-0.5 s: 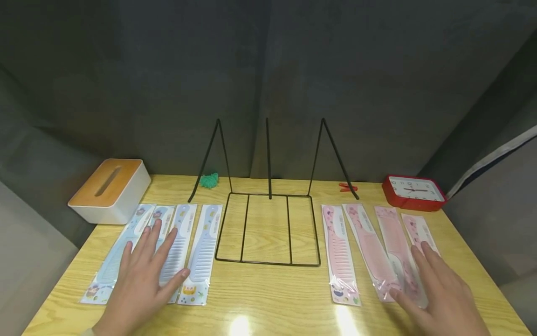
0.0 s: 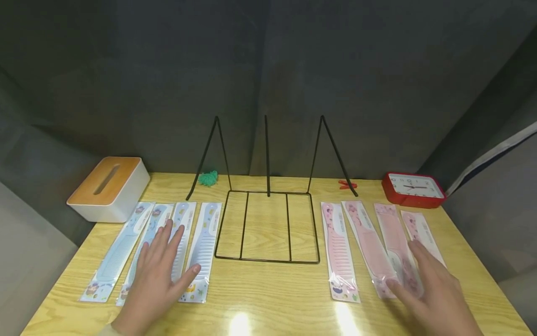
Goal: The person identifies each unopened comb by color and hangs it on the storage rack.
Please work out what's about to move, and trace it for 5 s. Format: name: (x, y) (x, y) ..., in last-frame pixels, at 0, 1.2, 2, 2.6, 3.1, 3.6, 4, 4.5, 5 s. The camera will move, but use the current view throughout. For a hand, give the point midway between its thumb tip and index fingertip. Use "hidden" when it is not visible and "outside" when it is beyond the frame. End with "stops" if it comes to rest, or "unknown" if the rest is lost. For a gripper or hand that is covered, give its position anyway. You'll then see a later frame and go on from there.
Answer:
left hand: (202, 244) (229, 246) (235, 246) (234, 245) (232, 243) (238, 245) stops
right hand: (400, 257) (394, 253) (396, 253) (400, 251) (397, 247) (393, 249) (393, 248) (396, 244) unknown

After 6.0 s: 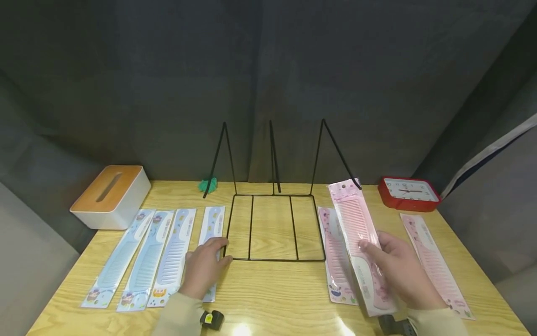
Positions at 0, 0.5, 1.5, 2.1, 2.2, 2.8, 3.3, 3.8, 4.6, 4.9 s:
packaged pink fine-tooth comb: (362, 243) (329, 251) (283, 248) (283, 243) (283, 243) (281, 231) (278, 217) (274, 199) (275, 196) (276, 187)
right hand: (364, 235) (334, 245) (289, 251) (289, 243) (290, 239) (293, 216) (290, 199) (290, 186) (291, 182) (292, 173)

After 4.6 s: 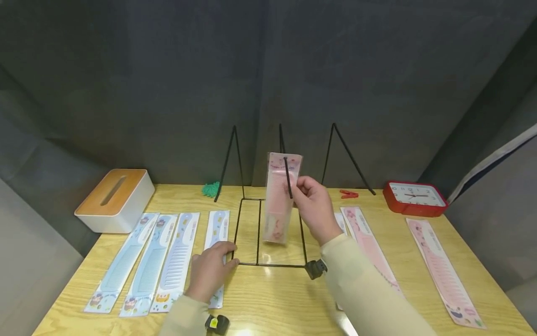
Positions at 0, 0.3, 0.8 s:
packaged pink fine-tooth comb: (280, 199) (281, 190) (281, 176)
right hand: (296, 185) (297, 176) (296, 161)

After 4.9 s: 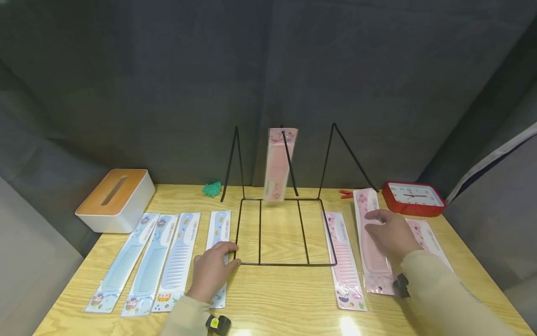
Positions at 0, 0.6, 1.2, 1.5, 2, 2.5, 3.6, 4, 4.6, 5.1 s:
packaged pink fine-tooth comb: (372, 242) (378, 221) (361, 233) (356, 264) (352, 273) (356, 277) (330, 277) (315, 265) (297, 251) (289, 252)

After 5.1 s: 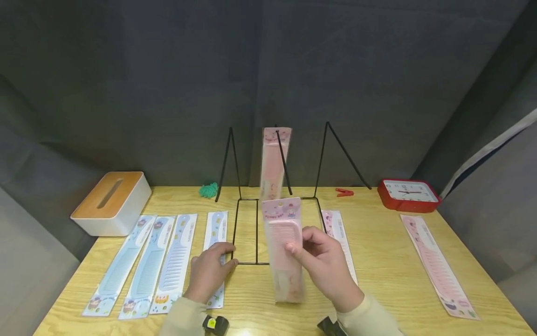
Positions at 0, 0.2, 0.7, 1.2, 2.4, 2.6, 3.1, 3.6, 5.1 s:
packaged pink fine-tooth comb: (284, 250) (289, 243) (289, 241) (282, 234) (281, 196) (278, 191) (277, 182) (275, 173) (275, 169)
packaged pink wide-tooth comb: (337, 233) (337, 233) (337, 233) (337, 233) (337, 233) (337, 233) (337, 233) (337, 233) (339, 261)
right hand: (299, 240) (300, 234) (300, 230) (293, 224) (293, 191) (291, 185) (290, 172) (289, 170) (335, 227)

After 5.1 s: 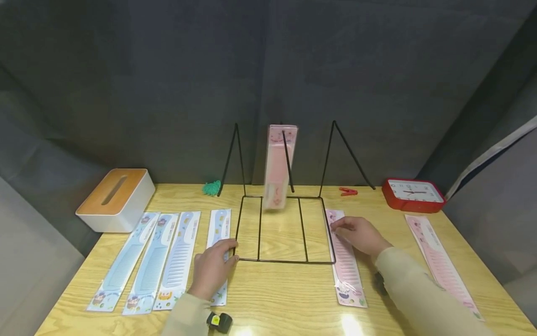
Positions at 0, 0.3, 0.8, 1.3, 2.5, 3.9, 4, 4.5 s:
packaged pink wide-tooth comb: (345, 258) (350, 262) (355, 267) (363, 269) (299, 270) (291, 247) (290, 249) (288, 239)
right hand: (339, 226) (351, 233) (361, 246) (382, 257) (315, 283) (294, 259) (293, 259) (291, 245)

